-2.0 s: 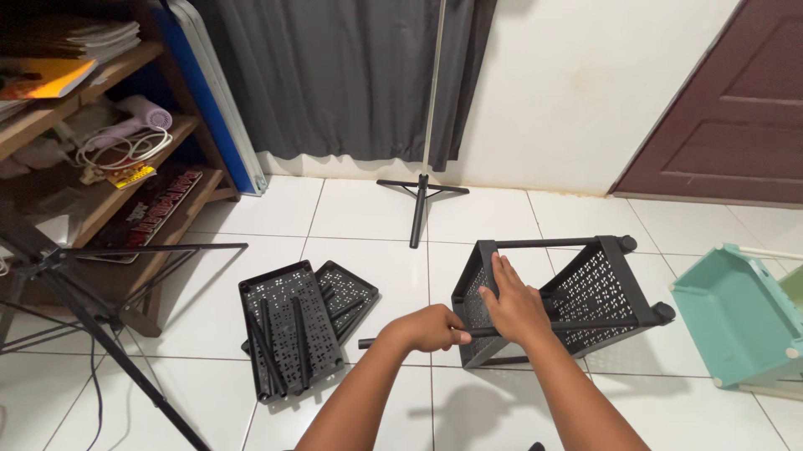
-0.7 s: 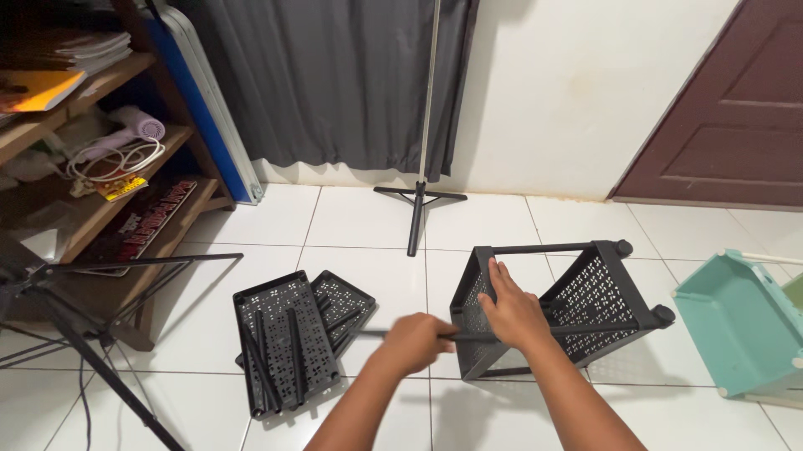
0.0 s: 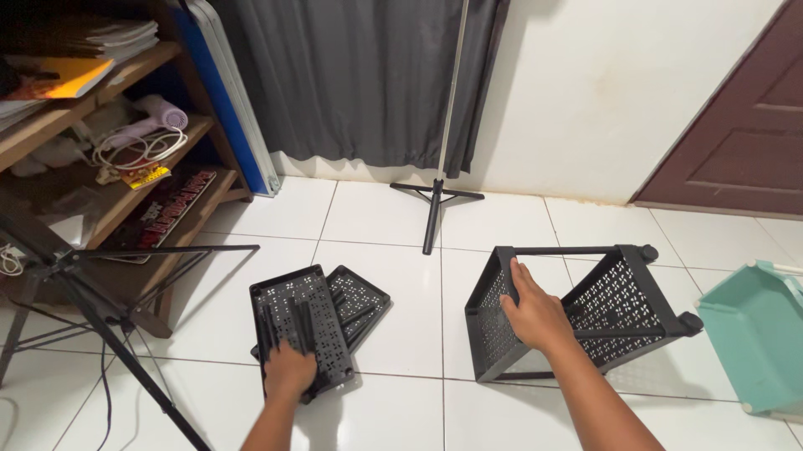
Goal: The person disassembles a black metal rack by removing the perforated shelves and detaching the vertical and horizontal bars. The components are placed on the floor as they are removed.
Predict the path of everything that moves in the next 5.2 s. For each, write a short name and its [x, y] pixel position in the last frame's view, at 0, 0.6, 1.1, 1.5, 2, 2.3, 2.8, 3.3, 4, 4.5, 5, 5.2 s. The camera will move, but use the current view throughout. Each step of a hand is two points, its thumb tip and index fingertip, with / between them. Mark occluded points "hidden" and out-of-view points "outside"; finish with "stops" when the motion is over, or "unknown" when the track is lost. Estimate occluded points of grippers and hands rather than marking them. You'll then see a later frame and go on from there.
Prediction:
black wheeled rack with perforated shelves: [572, 312] [570, 311] [570, 309] [569, 310] [571, 308] [570, 308] [571, 308] [576, 313] [544, 301] [481, 296] [468, 305] [465, 307]
black perforated shelf tray: [301, 330] [301, 330] [301, 330] [301, 330] [299, 332] [299, 333] [293, 327] [285, 328] stops
left hand: [309, 356]/[281, 340] [307, 363]/[291, 349] [304, 382]/[290, 368] [323, 359]/[310, 343] [341, 374]/[340, 361] [343, 377]/[342, 366] [333, 375]/[334, 360] [375, 347]/[361, 318] [499, 357]/[469, 301] [406, 349]/[379, 310] [496, 340]/[456, 274] [482, 327]/[453, 265]
right hand: [504, 298]/[515, 258] [504, 298]/[516, 257] [504, 297]/[516, 256] [502, 297]/[514, 254] [505, 297]/[516, 257] [504, 295]/[515, 254] [505, 298]/[517, 256] [499, 296]/[517, 255] [474, 311]/[477, 275] [553, 271]/[543, 260] [480, 277]/[490, 279] [465, 291]/[466, 285]

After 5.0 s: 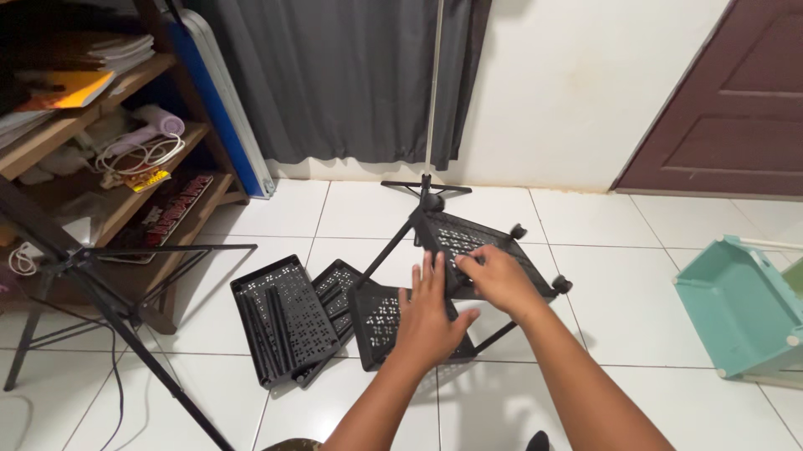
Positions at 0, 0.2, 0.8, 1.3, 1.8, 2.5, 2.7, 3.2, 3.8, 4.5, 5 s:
black wheeled rack with perforated shelves: [449, 286] [445, 287] [442, 289] [444, 291] [447, 290] [459, 289] [461, 290] [469, 293] [470, 291] [468, 292] [480, 303]
left hand: [475, 316]/[437, 257] [461, 304]/[433, 249] [440, 309]/[423, 260] [430, 318]/[420, 267] [434, 313]/[419, 264] [425, 320]/[415, 266] [427, 326]/[403, 271] [440, 308]/[427, 269] [446, 322]/[437, 267] [456, 322]/[433, 272] [435, 338]/[425, 294]
right hand: [458, 259]/[469, 261] [445, 272]/[447, 268] [434, 295]/[431, 271] [414, 295]/[436, 287] [427, 308]/[431, 283] [415, 306]/[434, 288] [414, 309]/[416, 284] [431, 298]/[440, 278] [464, 306]/[439, 290] [462, 308]/[446, 281] [426, 338]/[433, 314]

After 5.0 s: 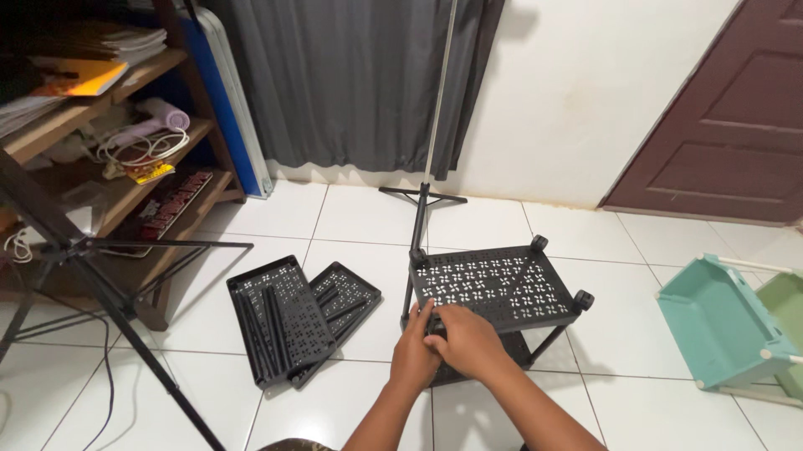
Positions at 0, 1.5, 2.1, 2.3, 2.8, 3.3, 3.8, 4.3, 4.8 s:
left hand: [436, 344]/[428, 300] [457, 342]/[432, 298] [453, 340]/[428, 296] [449, 339]/[424, 296] [444, 332]/[424, 289] [446, 329]/[422, 287] [445, 327]/[422, 284] [450, 333]/[426, 289] [447, 340]/[425, 293]
right hand: [428, 343]/[436, 320] [460, 334]/[478, 298] [473, 361]/[481, 312] [478, 360]/[479, 310] [530, 396]/[536, 351] [547, 419]/[558, 375] [534, 408]/[548, 365] [468, 345]/[487, 309] [424, 321]/[426, 312]

